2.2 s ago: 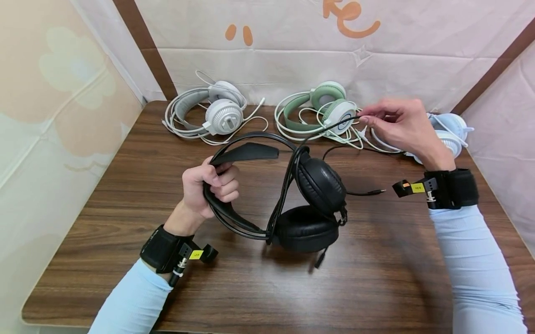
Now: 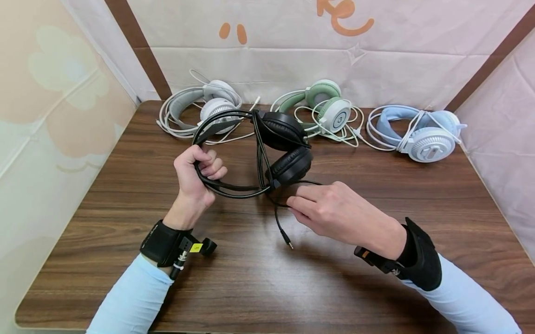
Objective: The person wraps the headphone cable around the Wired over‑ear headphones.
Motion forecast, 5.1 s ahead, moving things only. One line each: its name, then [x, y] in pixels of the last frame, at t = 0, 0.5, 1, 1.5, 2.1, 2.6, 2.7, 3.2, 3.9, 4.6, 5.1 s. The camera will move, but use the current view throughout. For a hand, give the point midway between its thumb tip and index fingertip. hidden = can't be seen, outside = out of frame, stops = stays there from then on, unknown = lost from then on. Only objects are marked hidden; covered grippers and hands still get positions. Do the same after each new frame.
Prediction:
black wired headphones: [262, 153] [269, 167] [272, 178] [279, 186] [280, 196] [281, 199] [281, 198] [277, 181] [262, 155] [253, 147] [244, 143]
left hand: [192, 160] [202, 166] [208, 173] [212, 179] [214, 186] [212, 189] [208, 191] [193, 179] [178, 170] [171, 164] [165, 163]
right hand: [280, 206] [289, 191] [302, 171] [303, 146] [314, 122] [325, 112] [326, 114] [324, 127] [317, 153] [295, 184] [281, 209]

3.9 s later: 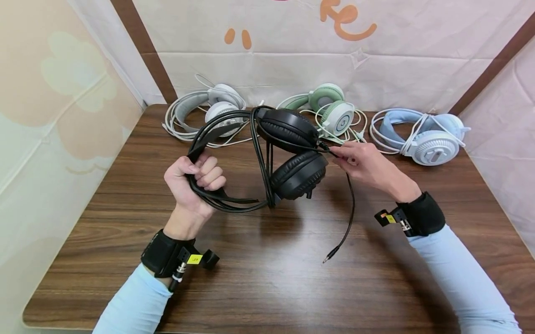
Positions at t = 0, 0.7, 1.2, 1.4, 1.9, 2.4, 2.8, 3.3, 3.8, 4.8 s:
black wired headphones: [266, 157] [256, 148] [248, 145] [244, 145] [235, 138] [240, 144] [263, 161] [279, 182] [283, 186] [315, 201]
left hand: [184, 171] [176, 165] [171, 164] [168, 164] [161, 159] [172, 156] [196, 166] [212, 180] [217, 185] [262, 181]
right hand: [320, 155] [298, 186] [284, 210] [286, 211] [296, 208] [287, 214] [288, 187] [293, 164] [293, 161] [323, 182]

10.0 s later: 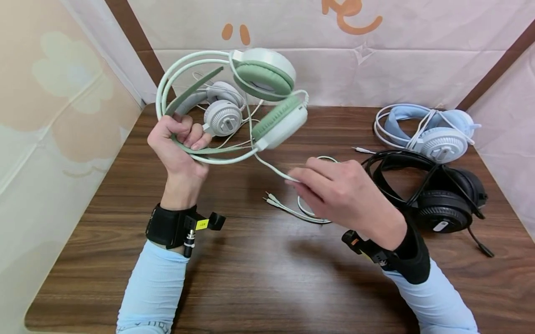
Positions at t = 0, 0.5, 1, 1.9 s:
green wired headphones: [239, 106] [277, 140] [283, 167] hidden
left hand: [170, 132] [212, 140] [226, 152] unknown
right hand: [280, 181] [298, 173] [309, 168] unknown

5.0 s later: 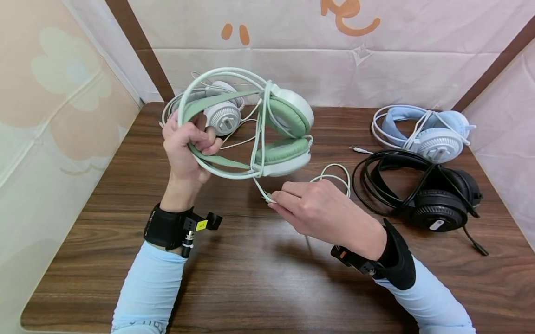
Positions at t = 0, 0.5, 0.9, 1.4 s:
green wired headphones: [252, 125] [272, 154] [274, 168] hidden
left hand: [191, 131] [222, 142] [227, 153] unknown
right hand: [265, 203] [276, 200] [285, 189] unknown

